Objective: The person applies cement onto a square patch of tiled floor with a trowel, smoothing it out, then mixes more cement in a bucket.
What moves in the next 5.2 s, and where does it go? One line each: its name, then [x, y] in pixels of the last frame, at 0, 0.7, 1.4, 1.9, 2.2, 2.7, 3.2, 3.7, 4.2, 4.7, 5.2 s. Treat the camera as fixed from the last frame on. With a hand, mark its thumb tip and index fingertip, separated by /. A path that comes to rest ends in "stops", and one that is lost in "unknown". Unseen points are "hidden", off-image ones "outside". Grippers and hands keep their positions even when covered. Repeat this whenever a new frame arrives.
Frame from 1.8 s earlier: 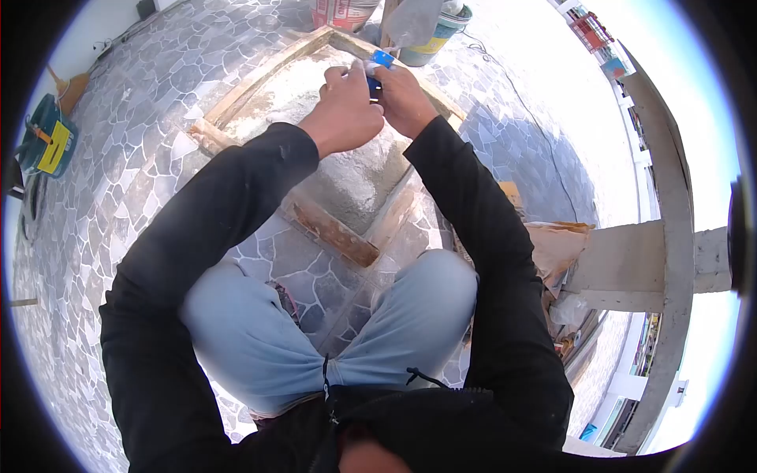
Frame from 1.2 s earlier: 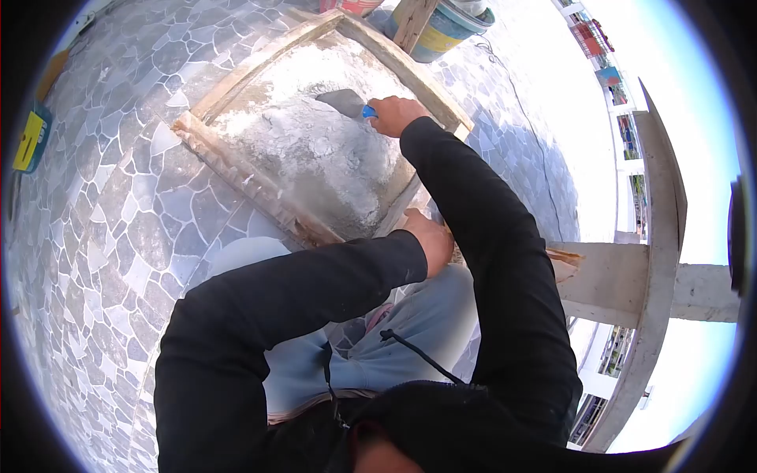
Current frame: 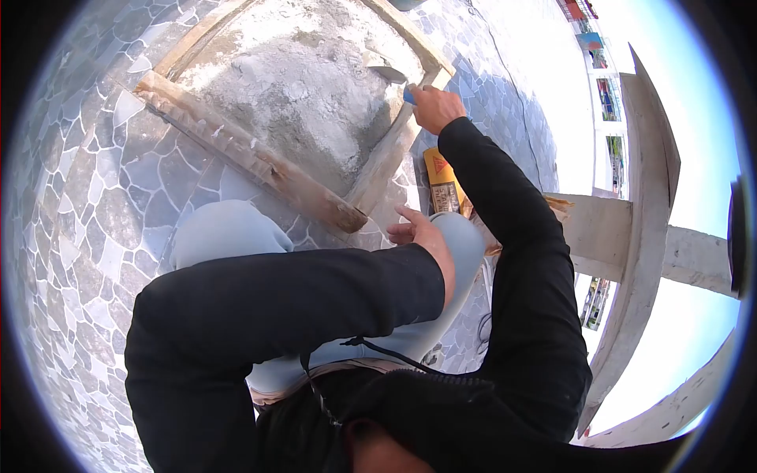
blue-handled trowel: [397, 80] [340, 61] [315, 41] [332, 15] [358, 31] [405, 39] [399, 117] [376, 81] [314, 71] [349, 74] [312, 49]
left hand: [410, 276]/[410, 252] [459, 270]/[456, 259] [433, 238]/[431, 232] [422, 227]/[425, 218] [423, 211]/[421, 203] [425, 238]/[425, 228] [409, 317]/[408, 298] [427, 305]/[431, 289] [419, 314]/[426, 295] [420, 312]/[434, 286] [416, 277]/[417, 268]
right hand: [422, 103]/[419, 96] [365, 45]/[366, 48] [352, 46]/[344, 38] [350, 23]/[357, 18] [368, 29]/[374, 25] [426, 50]/[429, 50] [425, 144]/[427, 137] [403, 111]/[405, 108] [322, 91]/[330, 89] [387, 100]/[380, 83] [331, 71]/[335, 65]

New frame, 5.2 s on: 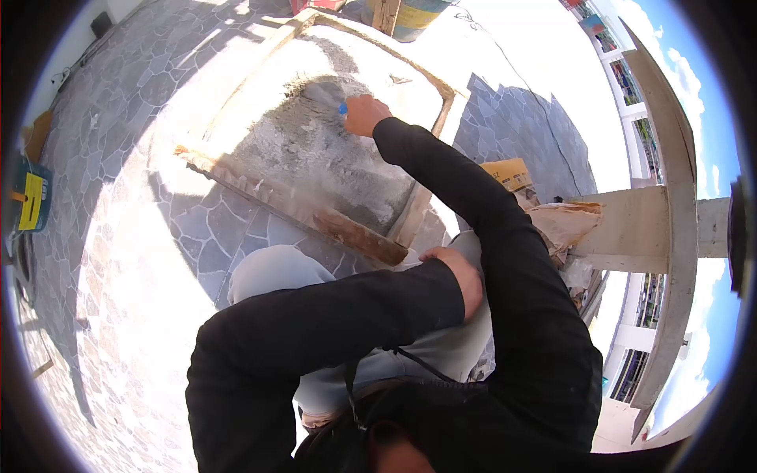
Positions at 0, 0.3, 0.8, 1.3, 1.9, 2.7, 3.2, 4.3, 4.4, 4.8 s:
blue-handled trowel: [330, 101] [359, 74] [424, 94] [428, 98] [403, 158] [314, 145] [410, 111] [507, 275] [491, 284] [491, 284]
left hand: [450, 300]/[451, 292] [446, 287]/[443, 278] [451, 292]/[449, 283] [497, 309]/[489, 304] [440, 394]/[436, 372] outside/[402, 470] [414, 467]/[400, 455] [434, 449]/[423, 441] [435, 446]/[420, 431] [643, 218]/[612, 178]
right hand: [351, 119]/[353, 112] [364, 90]/[367, 88] [445, 100]/[445, 96] [447, 117]/[448, 112] [411, 167]/[419, 167] [324, 156]/[334, 146] [412, 156]/[423, 158] [498, 289]/[498, 295] [496, 306]/[500, 309] [618, 187]/[576, 190]

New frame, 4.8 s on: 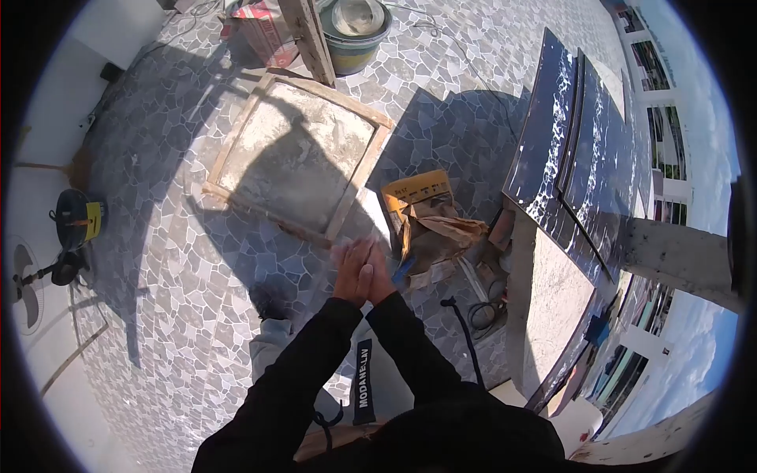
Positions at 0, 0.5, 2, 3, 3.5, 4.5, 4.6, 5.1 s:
white and red cement sack: [263, 33] [263, 33] [263, 33] [263, 33] [263, 33] [277, 35] [277, 41] [287, 39]
left hand: [366, 264]/[358, 240] [154, 295]/[180, 282] unknown
right hand: [383, 239]/[356, 239] [242, 322]/[253, 314] unknown

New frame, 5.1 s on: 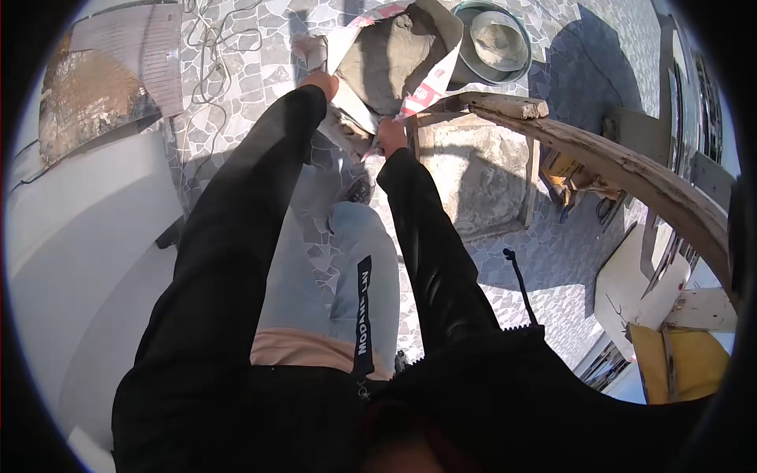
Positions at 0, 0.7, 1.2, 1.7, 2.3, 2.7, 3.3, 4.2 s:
white and red cement sack: [388, 66] [326, 194] [309, 276] [296, 274] [272, 261] stops
clear cut plastic jug scoop: [497, 43] [497, 43] [497, 43] [497, 43] [497, 43] [490, 37] [481, 29] [480, 44]
left hand: [334, 81]/[325, 86] [275, 256]/[276, 262] [281, 331]/[284, 334] [287, 337]/[282, 333] [351, 364]/[346, 360] [352, 315]/[343, 308] [240, 219]/[244, 214] outside
right hand: [375, 131]/[380, 131] [325, 261]/[329, 270] [325, 332]/[329, 328] [342, 341]/[349, 343] [453, 343]/[456, 335] [443, 317]/[446, 309] [443, 21]/[460, 30] [494, 50]/[490, 49]

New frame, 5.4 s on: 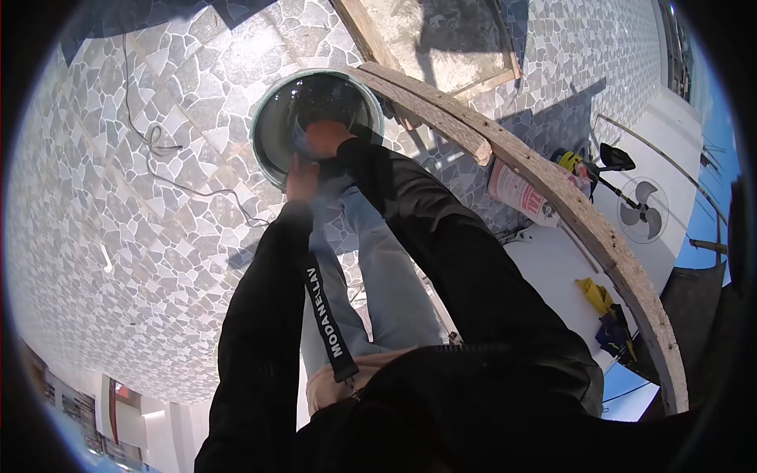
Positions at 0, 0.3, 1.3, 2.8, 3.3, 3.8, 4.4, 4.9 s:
clear cut plastic jug scoop: [322, 116] [324, 128] [466, 15] outside outside outside [408, 93] [326, 123]
left hand: [313, 166]/[301, 155] [297, 177]/[285, 164] [294, 151]/[291, 137] [202, 172]/[205, 155] [198, 161]/[202, 145] [183, 158]/[188, 146] [202, 160]/[217, 127] [301, 152]/[298, 105]
right hand: [314, 148]/[316, 144] [320, 171]/[321, 170] [434, 40]/[438, 35] outside outside [488, 9]/[485, 3] [359, 142]/[357, 125] [337, 141]/[337, 139]

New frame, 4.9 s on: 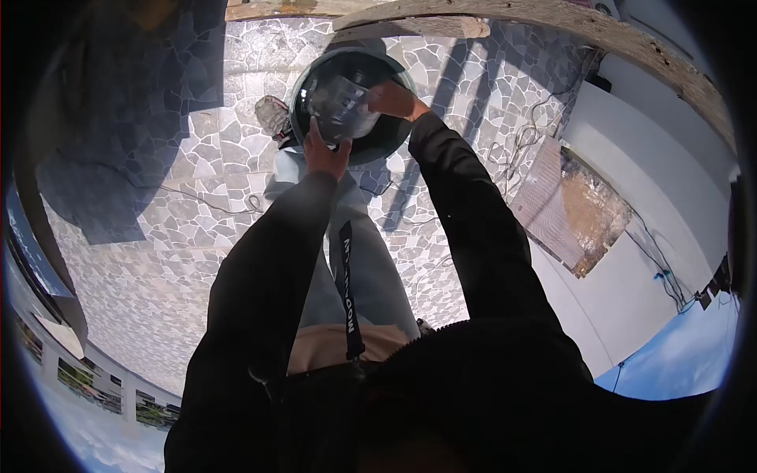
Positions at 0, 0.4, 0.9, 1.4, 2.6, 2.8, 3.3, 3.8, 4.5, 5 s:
clear cut plastic jug scoop: [343, 109] [343, 99] [346, 92] [349, 97] [369, 82] [351, 4] outside outside outside outside
left hand: [350, 141]/[313, 116] [344, 131]/[314, 111] [352, 114]/[325, 102] [350, 114]/[336, 111] [313, 100]/[312, 71] [295, 9]/outside outside [234, 158]/[221, 132] [231, 149]/[227, 131] [230, 156]/[224, 134]
right hand: [368, 106]/[368, 103] [362, 93]/[370, 95] [355, 93]/[365, 86] [362, 105]/[362, 99] [385, 157]/[372, 138] [355, 93]/[342, 70] [306, 5]/outside outside outside outside

